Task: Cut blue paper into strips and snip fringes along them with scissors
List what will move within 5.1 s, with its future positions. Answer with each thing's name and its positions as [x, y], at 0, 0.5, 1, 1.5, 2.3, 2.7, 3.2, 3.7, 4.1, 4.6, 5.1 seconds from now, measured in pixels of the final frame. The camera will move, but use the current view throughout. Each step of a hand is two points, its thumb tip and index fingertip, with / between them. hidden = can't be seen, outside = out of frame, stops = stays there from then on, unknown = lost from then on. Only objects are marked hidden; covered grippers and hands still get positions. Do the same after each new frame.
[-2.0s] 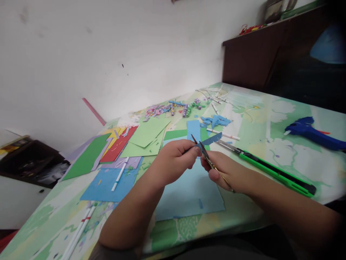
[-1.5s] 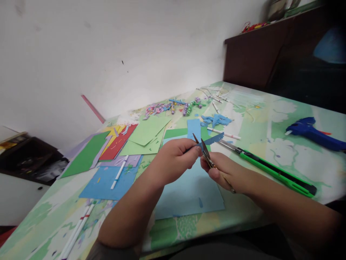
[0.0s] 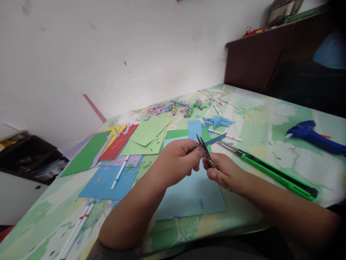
left hand: [201, 152]/[204, 161] [198, 151]/[196, 165] [199, 152]/[200, 162] [199, 151]/[200, 160] [200, 154]/[200, 165] [199, 153]/[196, 164] [199, 155]/[197, 165] [197, 157]/[199, 164] [198, 152]/[194, 163] [200, 156]/[204, 168] [202, 155]/[202, 164]
right hand: [211, 173]/[206, 172] [214, 175]/[203, 172] [209, 173]/[208, 173] [204, 168]/[204, 171] [205, 173]/[204, 173] [205, 172]/[205, 173] [211, 174]/[204, 177] [211, 178]/[204, 180] [209, 177]/[203, 176] [211, 178]/[204, 180] [204, 174]/[206, 177]

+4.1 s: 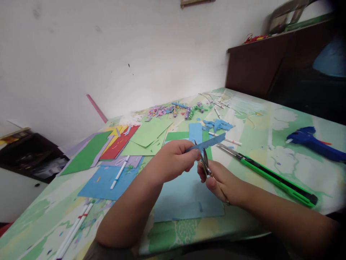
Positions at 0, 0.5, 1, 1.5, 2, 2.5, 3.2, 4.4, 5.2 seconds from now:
narrow blue paper strip: [208, 144] [212, 150] [213, 147] [211, 146] [213, 147] [209, 142] [213, 145] stops
left hand: [198, 154]/[194, 165] [201, 159]/[204, 171] [202, 158]/[202, 167] [199, 154]/[194, 167] [199, 157]/[200, 166] [200, 152]/[199, 163] [201, 155]/[202, 165] [199, 158]/[202, 164] [198, 155]/[196, 167]

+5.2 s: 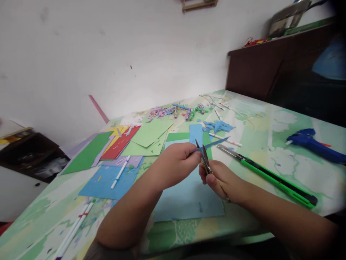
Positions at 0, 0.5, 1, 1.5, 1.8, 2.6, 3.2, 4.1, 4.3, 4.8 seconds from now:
narrow blue paper strip: [211, 144] [215, 146] [214, 141] [214, 147] [214, 145] [217, 143] [215, 147] [215, 140] [216, 143] [222, 143]
left hand: [198, 155]/[196, 166] [202, 156]/[202, 168] [203, 152]/[201, 162] [201, 157]/[202, 169] [201, 155]/[201, 169] [205, 156]/[204, 166] [202, 156]/[203, 168] [200, 153]/[201, 166] [200, 155]/[201, 168] [205, 157]/[204, 166]

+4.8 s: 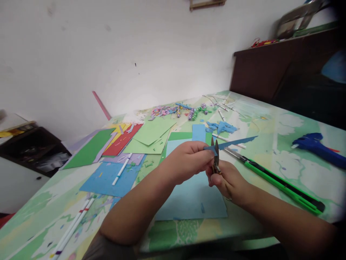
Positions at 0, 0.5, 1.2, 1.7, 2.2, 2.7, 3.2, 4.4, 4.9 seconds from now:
narrow blue paper strip: [230, 144] [225, 142] [227, 142] [225, 141] [225, 143] [230, 144] [222, 140] [226, 139] [230, 145]
left hand: [211, 157]/[210, 166] [209, 153]/[210, 167] [211, 154]/[211, 166] [211, 152]/[211, 165] [211, 154]/[208, 169] [211, 154]/[209, 167] [210, 152]/[209, 167] [214, 151]/[208, 165] [214, 155]/[211, 170]

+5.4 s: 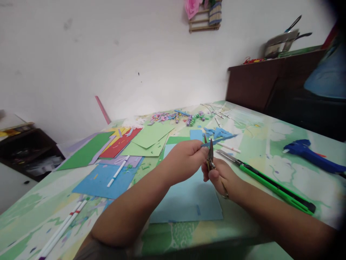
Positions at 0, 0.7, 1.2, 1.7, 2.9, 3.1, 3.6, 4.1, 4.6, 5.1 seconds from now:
left hand: [208, 150]/[204, 163] [209, 152]/[205, 166] [210, 148]/[208, 159] [202, 147]/[202, 155] [202, 149]/[203, 158] [203, 151]/[203, 161] [205, 152]/[205, 165] [205, 152]/[204, 163] [206, 151]/[206, 164] [205, 151]/[203, 163]
right hand: [210, 172]/[205, 175] [211, 174]/[206, 178] [207, 170]/[210, 170] [200, 165]/[211, 166] [206, 166]/[210, 168] [210, 168]/[208, 171] [213, 167]/[208, 174] [212, 167]/[210, 174] [213, 168]/[208, 174] [208, 167]/[209, 174]

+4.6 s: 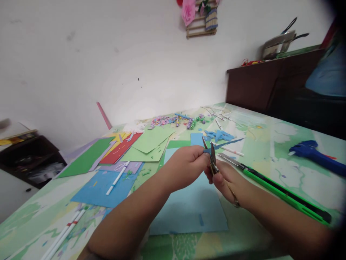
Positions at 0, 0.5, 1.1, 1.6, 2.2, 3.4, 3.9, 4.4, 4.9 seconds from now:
right hand: [214, 175]/[210, 180] [209, 174]/[211, 181] [211, 178]/[210, 180] [203, 173]/[209, 176] [204, 173]/[211, 174] [214, 175]/[213, 181] stops

